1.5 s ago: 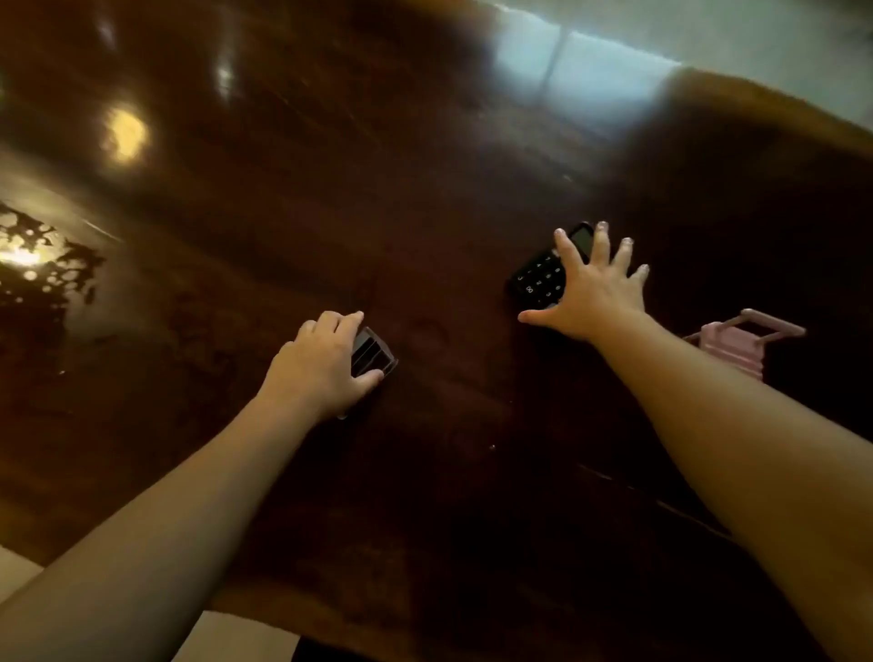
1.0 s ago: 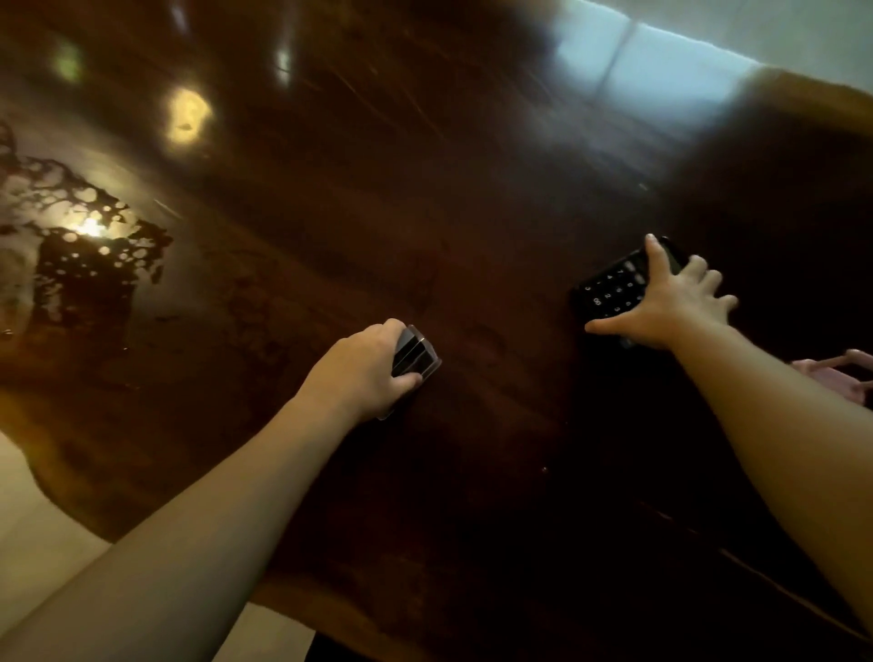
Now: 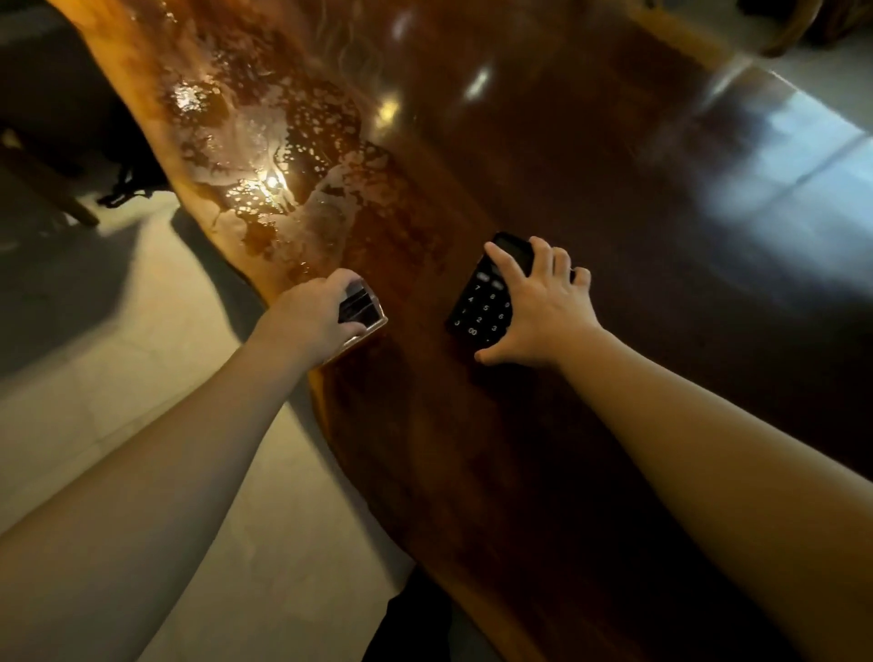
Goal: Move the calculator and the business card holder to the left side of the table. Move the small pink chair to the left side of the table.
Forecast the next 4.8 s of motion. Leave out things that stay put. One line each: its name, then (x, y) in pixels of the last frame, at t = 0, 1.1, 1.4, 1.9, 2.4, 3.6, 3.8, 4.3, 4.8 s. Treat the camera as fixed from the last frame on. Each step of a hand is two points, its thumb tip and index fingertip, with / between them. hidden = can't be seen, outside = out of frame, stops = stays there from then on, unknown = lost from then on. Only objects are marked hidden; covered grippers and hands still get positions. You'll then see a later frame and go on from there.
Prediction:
black calculator: (496, 293) (421, 307) stops
small pink chair: outside outside outside outside outside outside (731, 384) (512, 326) (506, 318)
left hand: (363, 331)/(358, 284) (371, 318)/(353, 248) (502, 333)/(473, 237) outside/(861, 351) outside (754, 498)/(749, 422) (638, 452)/(633, 380) (471, 414)/(458, 353) (473, 386)/(459, 326)
right hand: (476, 359)/(491, 243) (414, 357)/(422, 245) (552, 345)/(595, 261) outside outside outside (733, 434)/(787, 343) (516, 363)/(527, 273) (511, 354)/(542, 264)

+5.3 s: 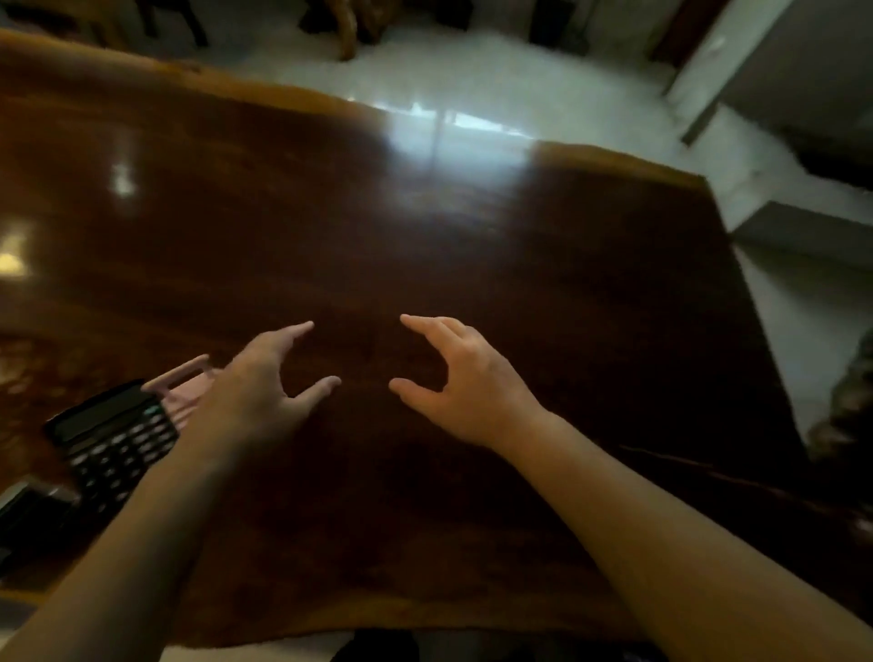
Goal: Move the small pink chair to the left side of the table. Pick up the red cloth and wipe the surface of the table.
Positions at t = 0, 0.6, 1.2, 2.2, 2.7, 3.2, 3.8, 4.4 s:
red cloth: hidden hidden outside outside outside (793, 524) (631, 431) (632, 417)
left hand: (335, 384)/(308, 319) outside outside outside outside (691, 464)/(704, 447) (585, 407)/(581, 387) (513, 430)/(453, 378)
right hand: (393, 381)/(405, 309) outside outside outside outside (807, 499)/(811, 487) (654, 411)/(644, 401) (582, 416)/(590, 379)

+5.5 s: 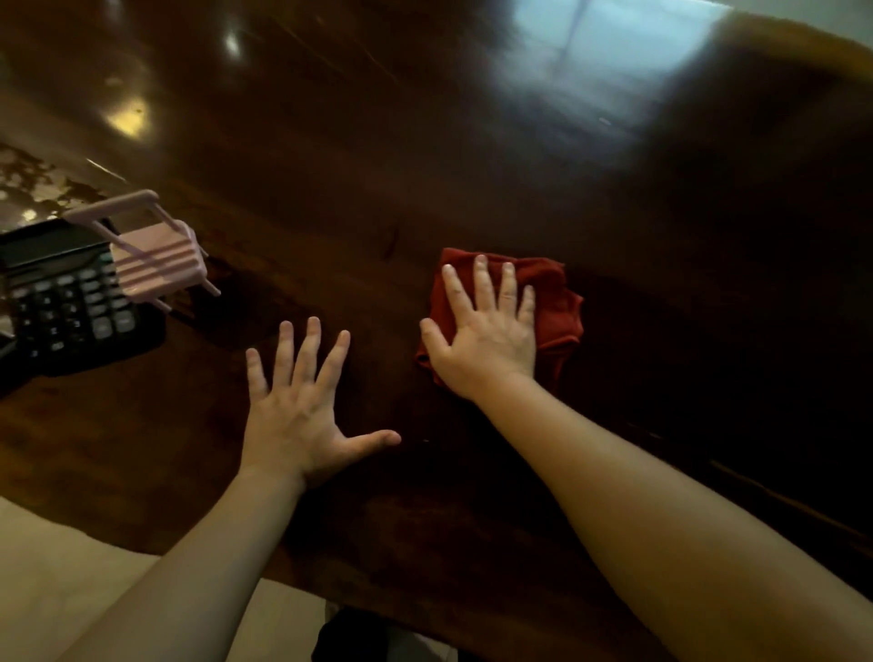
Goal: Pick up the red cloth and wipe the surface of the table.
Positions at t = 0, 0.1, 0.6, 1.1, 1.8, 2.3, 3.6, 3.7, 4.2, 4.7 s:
red cloth: (502, 314) (471, 335) (485, 461) (693, 493) (588, 332) (434, 419) (582, 346) (552, 346) (453, 437) (476, 497)
left hand: (397, 428)/(342, 336) (397, 427)/(343, 337) (398, 492)/(367, 383) (393, 477)/(359, 379) (390, 462)/(337, 362) (362, 473)/(319, 378) (371, 478)/(317, 379) (371, 478)/(316, 380) (366, 473)/(313, 378) (330, 494)/(261, 419)
right hand: (425, 320)/(452, 265) (390, 345)/(415, 285) (434, 517)/(440, 437) (637, 507)/(660, 440) (516, 341)/(539, 287) (348, 482)/(352, 401) (500, 358)/(526, 304) (469, 361)/(493, 304) (365, 514)/(362, 430) (408, 615)/(387, 516)

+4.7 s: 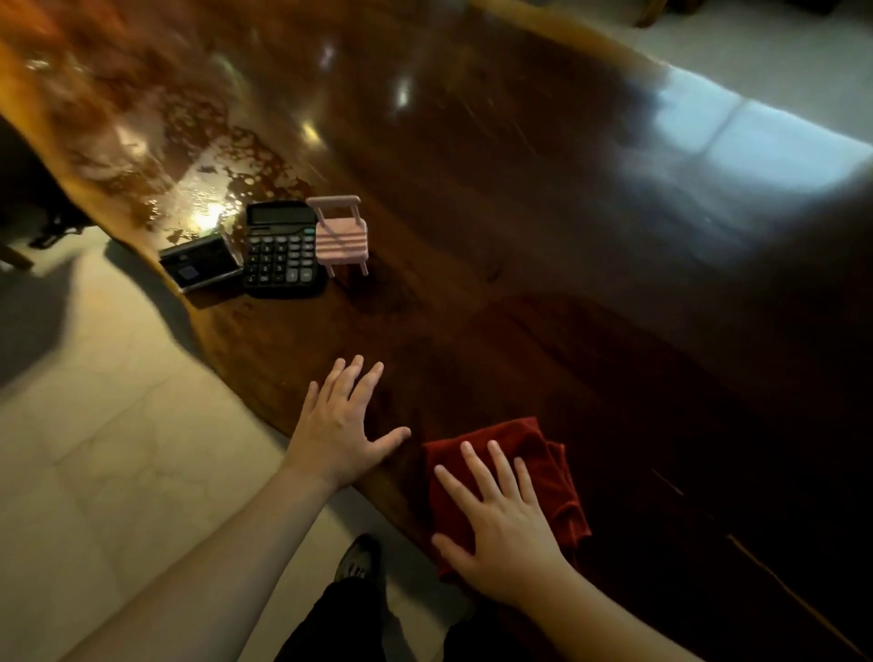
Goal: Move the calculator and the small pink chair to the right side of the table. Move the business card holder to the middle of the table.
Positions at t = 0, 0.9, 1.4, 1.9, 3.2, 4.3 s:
black calculator: (282, 247) (282, 247) (291, 243) (313, 241) (772, 348) (757, 347)
small pink chair: (341, 238) (341, 238) (344, 242) (394, 238) (853, 396) (853, 398)
left hand: (407, 426)/(376, 363) (293, 294)/(266, 221) (289, 289)/(292, 185) (310, 290)/(329, 186) (740, 392)/(840, 309) (493, 245)/(489, 191)
right hand: (432, 536)/(437, 462) (356, 295)/(367, 224) (353, 265)/(323, 183) (403, 265)/(391, 181) (844, 435)/outside (543, 260)/(572, 211)

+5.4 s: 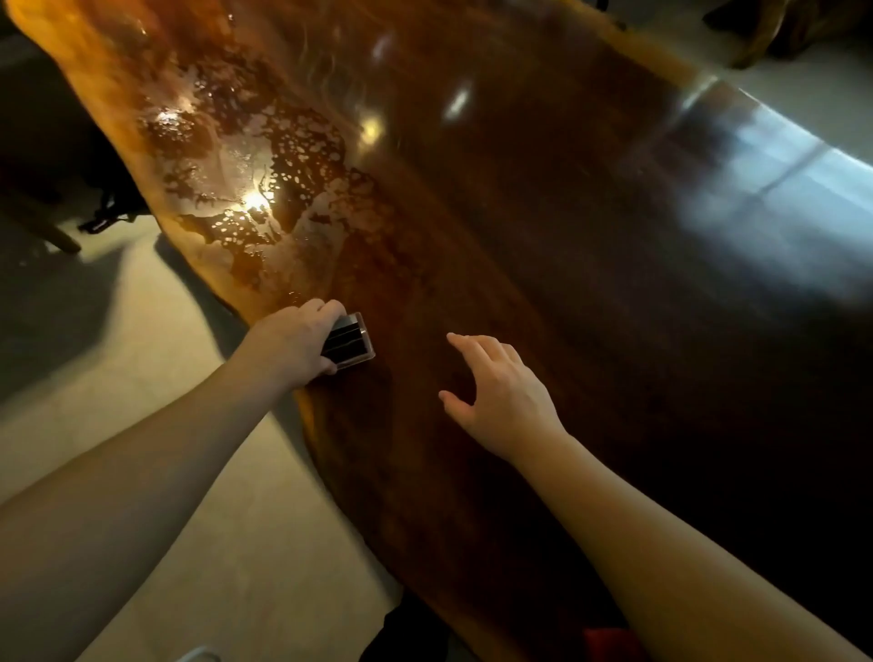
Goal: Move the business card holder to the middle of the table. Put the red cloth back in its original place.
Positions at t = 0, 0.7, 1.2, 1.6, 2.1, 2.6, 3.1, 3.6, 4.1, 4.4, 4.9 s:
clear business card holder: (336, 344) (650, 361) outside (869, 470) outside stops
red cloth: (611, 647) (611, 647) (611, 647) (611, 647) (611, 647) (611, 647) (611, 647) outside outside outside outside
left hand: (334, 373)/(343, 323) (648, 383)/(689, 340) (868, 468)/outside (867, 484)/outside outside (829, 564)/(869, 480) outside/(764, 577) outside/(728, 603) outside outside unknown
right hand: (439, 389)/(450, 325) (721, 471)/(767, 414) outside outside outside outside outside outside outside outside unknown

